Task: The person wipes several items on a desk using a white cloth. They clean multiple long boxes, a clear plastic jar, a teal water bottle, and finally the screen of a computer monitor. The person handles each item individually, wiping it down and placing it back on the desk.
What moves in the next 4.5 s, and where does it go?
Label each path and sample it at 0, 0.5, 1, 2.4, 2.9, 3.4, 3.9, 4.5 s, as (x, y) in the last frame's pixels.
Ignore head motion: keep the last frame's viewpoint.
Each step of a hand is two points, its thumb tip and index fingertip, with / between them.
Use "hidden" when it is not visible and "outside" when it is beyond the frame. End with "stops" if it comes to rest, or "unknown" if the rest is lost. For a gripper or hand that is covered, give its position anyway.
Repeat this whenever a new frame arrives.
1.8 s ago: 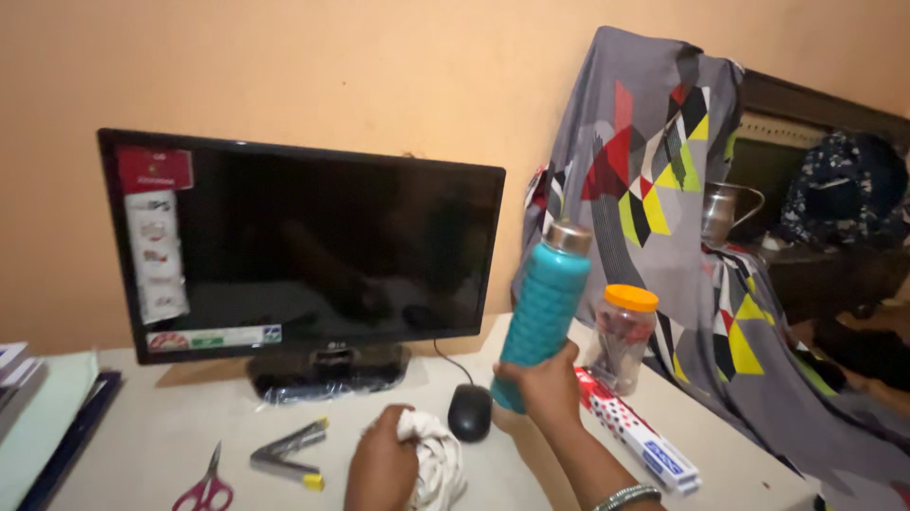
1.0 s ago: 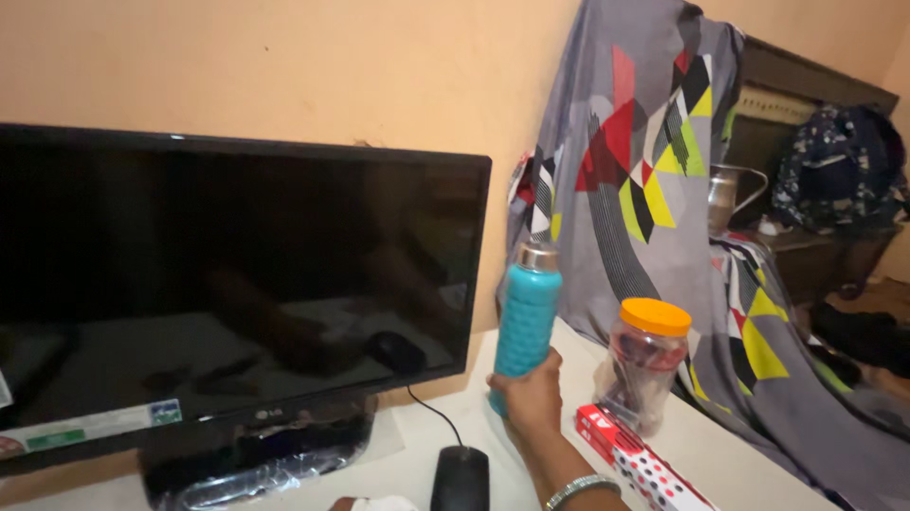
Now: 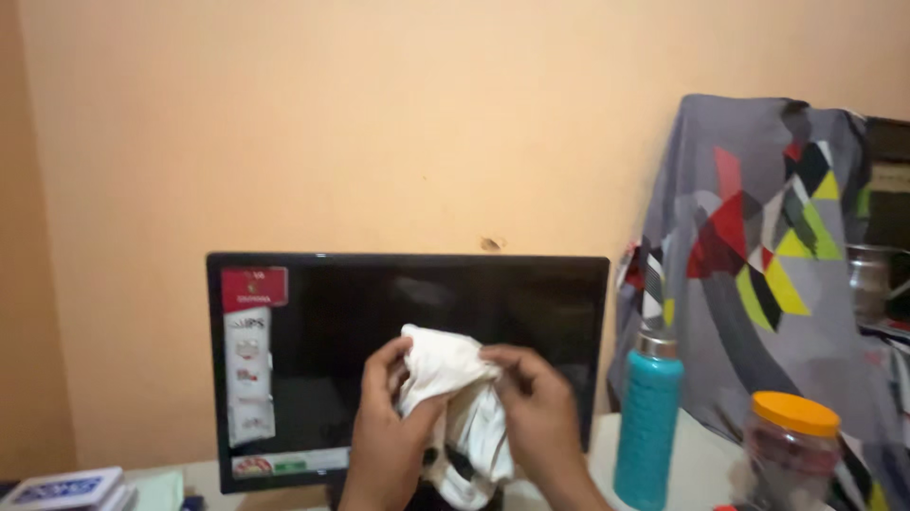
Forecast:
white cloth: (458, 405) (445, 268) (468, 277) (434, 315) (544, 368) (507, 329) (495, 400) (461, 346)
left hand: (441, 392)/(411, 341) (342, 256)/(343, 248) (337, 258)/(339, 250) (412, 262)/(407, 256) (411, 264)/(408, 253) (413, 280)/(407, 252) (410, 281)/(404, 253) (415, 288)/(407, 253)
right hand: (499, 377)/(488, 355) (418, 252)/(418, 234) (466, 272)/(462, 239) (419, 356)/(403, 314) (518, 371)/(551, 346) (476, 364)/(497, 309) (477, 450)/(476, 391) (454, 397)/(441, 334)

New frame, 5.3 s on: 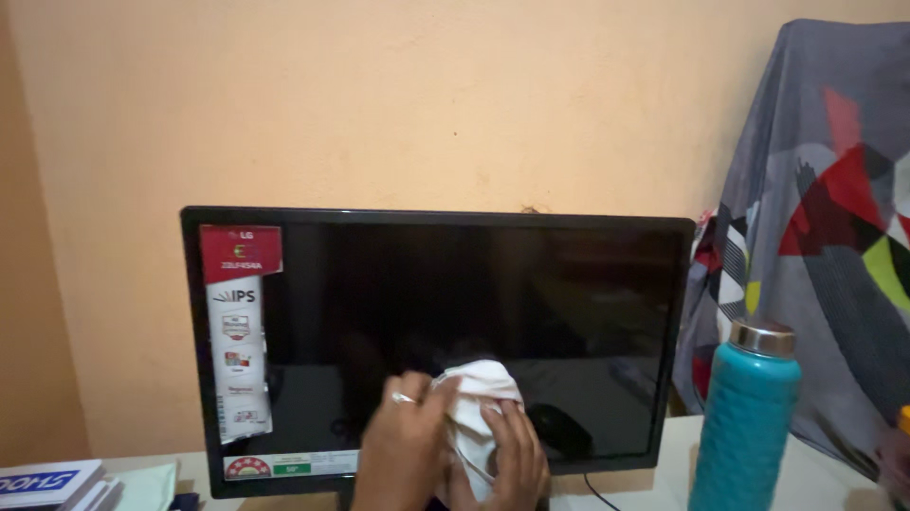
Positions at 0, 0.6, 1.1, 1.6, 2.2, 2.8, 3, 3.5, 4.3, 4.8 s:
white cloth: (478, 409) (416, 384) (369, 267) (434, 374) (373, 355) (262, 284) (292, 364) (237, 272) (253, 374) (278, 378)
left hand: (436, 410)/(447, 373) (437, 428)/(440, 373) (364, 284)/(394, 238) (418, 401)/(453, 350) (370, 379)/(386, 331) (248, 317)/(262, 264) (267, 402)/(291, 341) (224, 297)/(228, 245) (219, 390)/(244, 350) (246, 404)/(261, 365)
right hand: (458, 451)/(489, 409) (457, 454)/(469, 407) (448, 451)/(459, 400) stops

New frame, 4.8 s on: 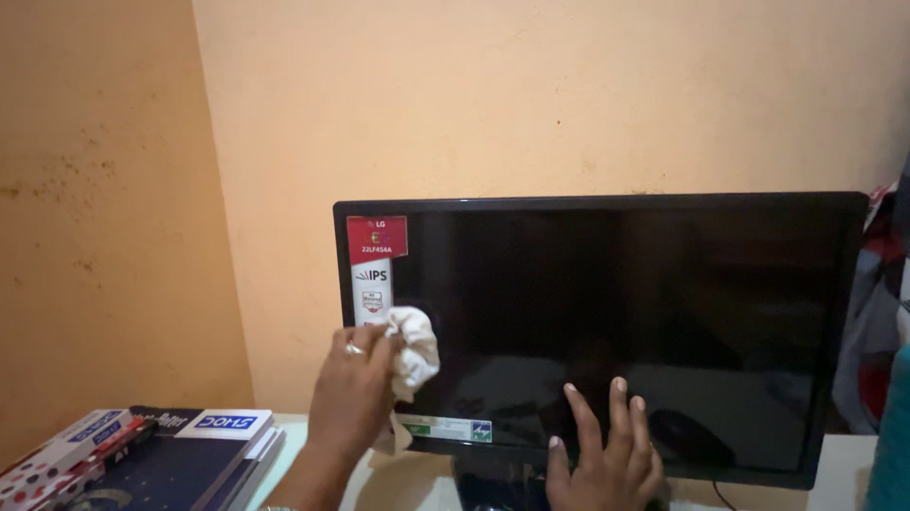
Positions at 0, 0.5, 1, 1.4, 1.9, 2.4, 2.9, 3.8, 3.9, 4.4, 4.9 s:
white cloth: (405, 355) (479, 445) (456, 453) (447, 446) (531, 458) (486, 402) (486, 401) (488, 399) (487, 398) stops
left hand: (380, 375)/(392, 342) (461, 468)/(470, 433) (424, 474)/(447, 442) (419, 480)/(441, 430) (504, 471)/(520, 441) (461, 408)/(480, 378) (459, 405)/(480, 378) (460, 403)/(480, 379) (462, 402)/(481, 378) (465, 397)/(482, 376) (463, 393)/(482, 373)

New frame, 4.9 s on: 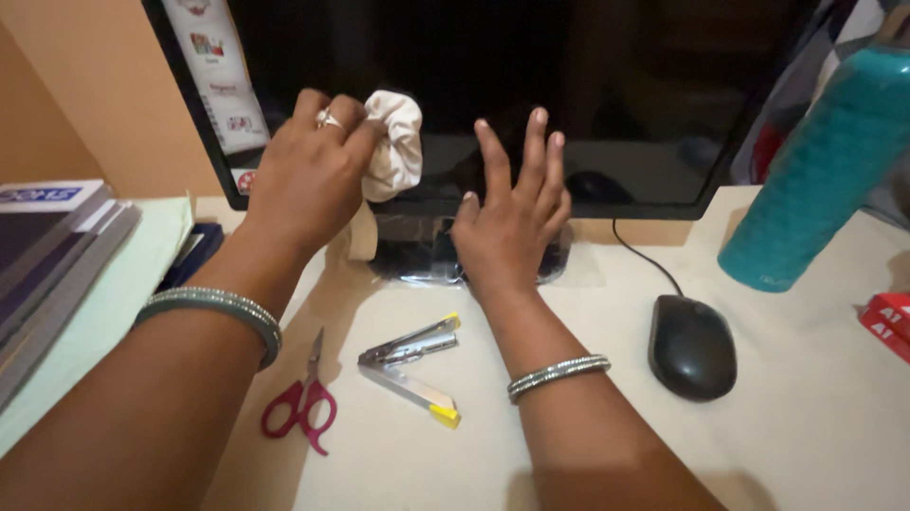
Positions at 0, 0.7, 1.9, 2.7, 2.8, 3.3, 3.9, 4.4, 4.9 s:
white cloth: (388, 148) (416, 160) (442, 156) (454, 136) (445, 100) (407, 43) outside outside outside
left hand: (352, 151)/(375, 122) (379, 171)/(401, 144) (411, 173)/(432, 139) (417, 138)/(441, 102) (400, 104)/(426, 71) (366, 48)/(388, 12) outside outside outside
right hand: (471, 200)/(481, 125) (475, 198)/(481, 124) (479, 204)/(475, 125) (477, 208)/(480, 133) (474, 206)/(482, 128) (451, 173)/(465, 88) outside outside outside

